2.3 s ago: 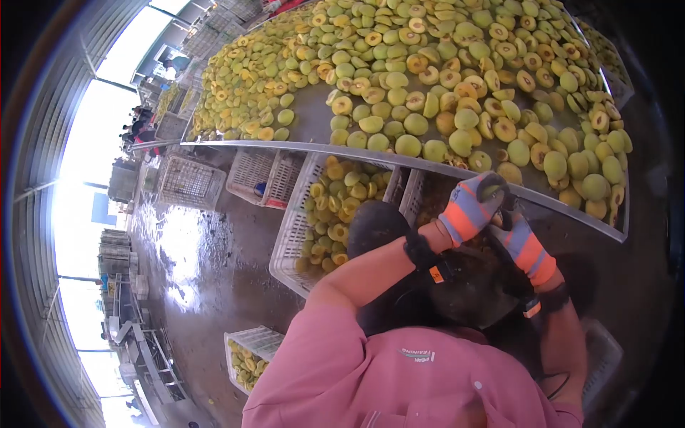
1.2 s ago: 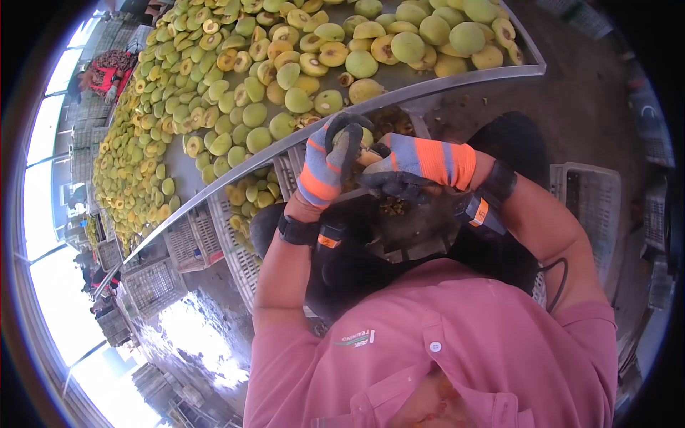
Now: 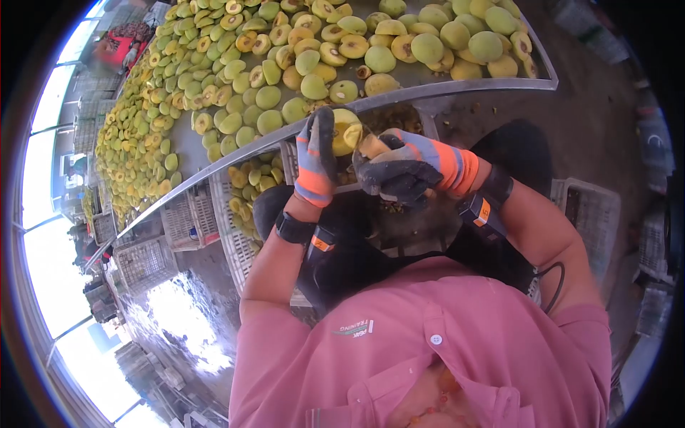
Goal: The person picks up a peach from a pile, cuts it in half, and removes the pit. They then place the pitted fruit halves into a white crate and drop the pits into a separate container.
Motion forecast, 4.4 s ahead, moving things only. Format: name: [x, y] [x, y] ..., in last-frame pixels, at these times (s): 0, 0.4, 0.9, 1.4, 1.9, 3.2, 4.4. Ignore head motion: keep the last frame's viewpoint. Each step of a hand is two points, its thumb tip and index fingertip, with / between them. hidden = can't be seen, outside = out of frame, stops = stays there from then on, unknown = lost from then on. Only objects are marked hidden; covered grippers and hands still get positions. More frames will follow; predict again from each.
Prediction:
wooden-handled pitting knife: [370, 146] [379, 152] [376, 160] [376, 150] [388, 115] [369, 111] [367, 123]
yellow-green peach half: [344, 132] [240, 164] [249, 212] hidden hidden hidden hidden
yellow-green peach half: hidden hidden hidden hidden [292, 54] [357, 103] [355, 91]
left hand: [344, 143]/[332, 109] [229, 156]/[231, 147] [257, 214]/[255, 210] [227, 169]/[229, 169] [296, 50]/[299, 48] [345, 94]/[353, 82] [347, 103]/[355, 92]
right hand: [367, 169]/[370, 181] [380, 169]/[390, 160] [386, 171]/[393, 165] [382, 161]/[390, 152] [385, 130]/[392, 120] [366, 126]/[378, 128] [357, 138]/[362, 134]

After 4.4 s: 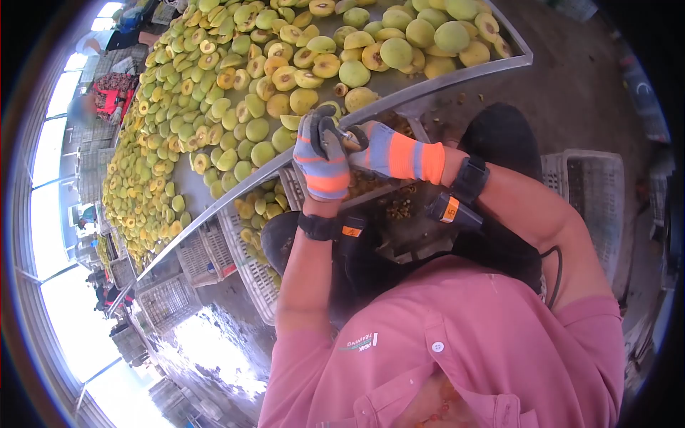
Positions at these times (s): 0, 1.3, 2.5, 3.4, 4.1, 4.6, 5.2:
wooden-handled pitting knife: [351, 140] [357, 140] [361, 169] [335, 156] [287, 184] [328, 160] [350, 184]
yellow-green peach half: [331, 113] [347, 130] [348, 148] [256, 191] [258, 216] [253, 241] hidden
left hand: [326, 127]/[331, 114] [339, 120]/[351, 121] [331, 138]/[347, 129] [235, 193]/[250, 170] [259, 216]/[245, 201] [242, 242]/[243, 233] [277, 250]/[272, 247]
right hand: [344, 157]/[349, 151] [365, 162]/[371, 156] [371, 189]/[369, 198] [334, 179]/[331, 171] [285, 209]/[279, 193] [332, 177]/[329, 159] [355, 196]/[355, 180]

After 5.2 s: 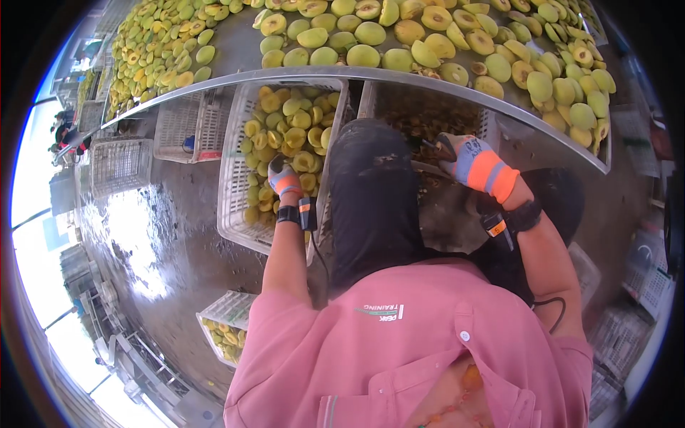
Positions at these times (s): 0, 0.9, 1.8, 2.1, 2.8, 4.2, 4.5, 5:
wooden-handled pitting knife: [439, 148] [526, 127] [621, 129] [645, 185] hidden hidden [469, 68] [468, 110]
yellow-green peach half: hidden [497, 82] [513, 53] [533, 90] [507, 187] hidden [450, 92] [452, 123]
left hand: [284, 161]/[279, 154] [504, 90]/[510, 89] [515, 76]/[513, 28] [529, 114]/[535, 63] [511, 212]/[508, 157] [373, 155]/[310, 89] [264, 147]/[259, 140] [272, 204]/[267, 195]
right hand: [440, 161]/[443, 147] [517, 143]/[509, 131] [615, 123]/[608, 112] unknown

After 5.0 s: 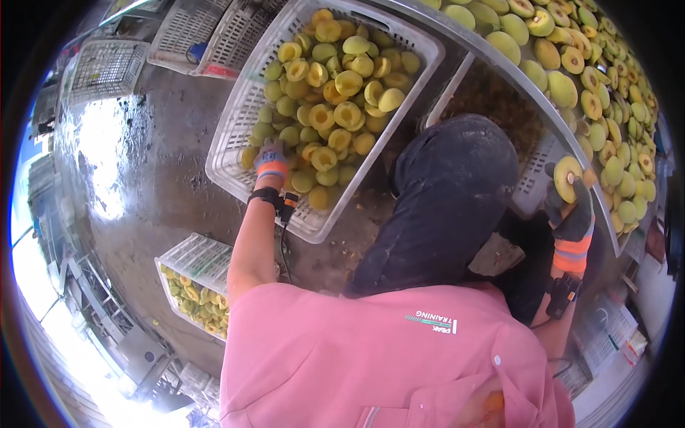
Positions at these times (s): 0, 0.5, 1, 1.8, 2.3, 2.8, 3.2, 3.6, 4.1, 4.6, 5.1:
wooden-handled pitting knife: [588, 180] [572, 181] [569, 183] [573, 192] [584, 209] [596, 207] [625, 217] [632, 195] [593, 173] [582, 176] [589, 182]
yellow-green peach half: [567, 179] [550, 182] [548, 187] [551, 195] [562, 209] [570, 205] [603, 216] [611, 184] [620, 176] [614, 178] [606, 178]
left hand: [285, 152]/[280, 139] [320, 150]/[311, 148] [266, 148]/[259, 146] [262, 129]/[264, 127] [315, 113]/[311, 108] [473, 91]/[476, 84] [620, 196]/[624, 190] [618, 175]/[623, 161] [626, 173]/[629, 163] [619, 172]/[619, 166] [604, 176]/[622, 171]
right hand: [577, 176]/[563, 165] [561, 180]/[551, 169] [558, 185]/[546, 172] [565, 199]/[551, 186] [574, 213]/[561, 203] [575, 225]/[576, 204] [611, 217]/[618, 194] [622, 200]/[628, 180] [584, 192]/[584, 180] [575, 184]/[571, 173] [582, 194]/[579, 180]

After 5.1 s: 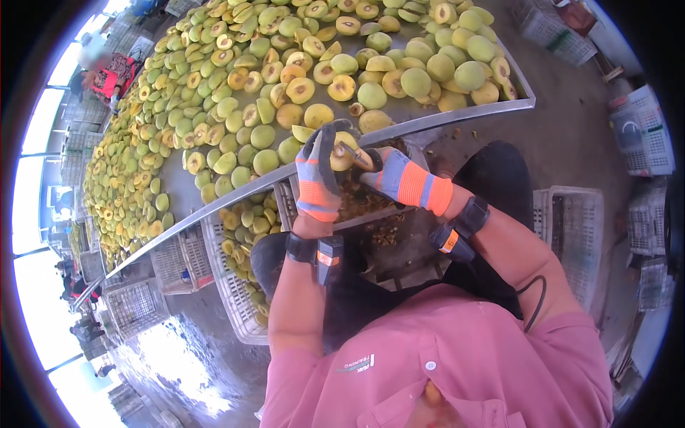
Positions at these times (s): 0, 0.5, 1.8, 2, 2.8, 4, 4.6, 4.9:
wooden-handled pitting knife: [361, 158] [366, 133] [365, 167] [362, 167] [373, 183] [368, 197] [372, 158] [382, 147]
yellow-green peach half: [341, 151] [343, 128] [349, 133] [352, 149] [367, 161] hidden hidden hidden
left hand: [343, 151]/[344, 123] [335, 135]/[343, 128] [342, 141]/[347, 129] [336, 134]/[354, 134] [354, 144]/[367, 146] [243, 242]/[239, 237] [297, 132]/[269, 127] [318, 142]/[299, 118]
right hand: [359, 177]/[358, 167] [355, 158]/[352, 144] [354, 189]/[349, 184] [371, 201]/[369, 197] [382, 201]/[394, 209] [377, 212]/[377, 202] [373, 179]/[367, 164] [380, 165]/[378, 157]

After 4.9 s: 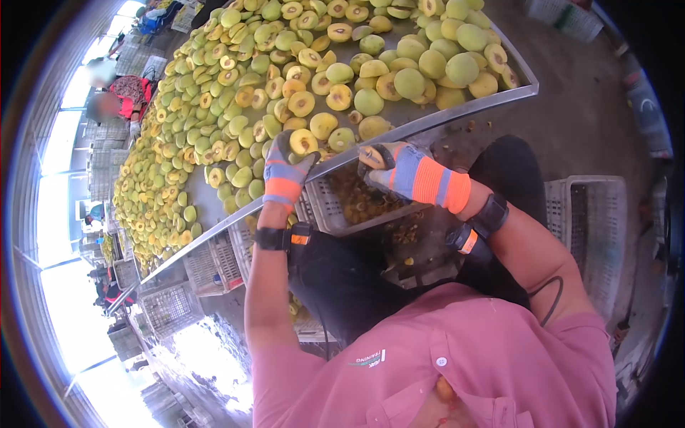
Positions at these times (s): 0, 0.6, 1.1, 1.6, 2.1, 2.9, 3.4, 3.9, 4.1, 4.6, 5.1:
wooden-handled pitting knife: [370, 157] [355, 169] [357, 168] [363, 188] [367, 178] [370, 176] [374, 170] [385, 145] [392, 114] [423, 88] [449, 81]
yellow-green peach half: [304, 142] [337, 167] [340, 164] [350, 168] [327, 171] [353, 169] [244, 240] hidden hidden hidden hidden
peach pit scraps: hidden hidden hidden hidden hidden [319, 155] [319, 155] [319, 155] [319, 155] [338, 147] [359, 139]
left hand: [317, 156]/[297, 135] [332, 159]/[332, 146] [321, 149]/[336, 142] [341, 157]/[349, 150] [302, 153]/[332, 146] [342, 153]/[347, 149] [251, 232]/[246, 233] [245, 220]/[239, 221] [299, 136]/[297, 127] [354, 117]/[347, 104] [383, 141]/[370, 125]
right hand: [368, 177]/[369, 167] [356, 191]/[355, 179] [363, 186]/[373, 175] [366, 200]/[366, 209] [374, 192]/[378, 186] [374, 192]/[377, 183] [382, 186]/[387, 178] [384, 161]/[390, 150] [379, 136]/[379, 133] [407, 104]/[404, 107] [429, 90]/[423, 94]

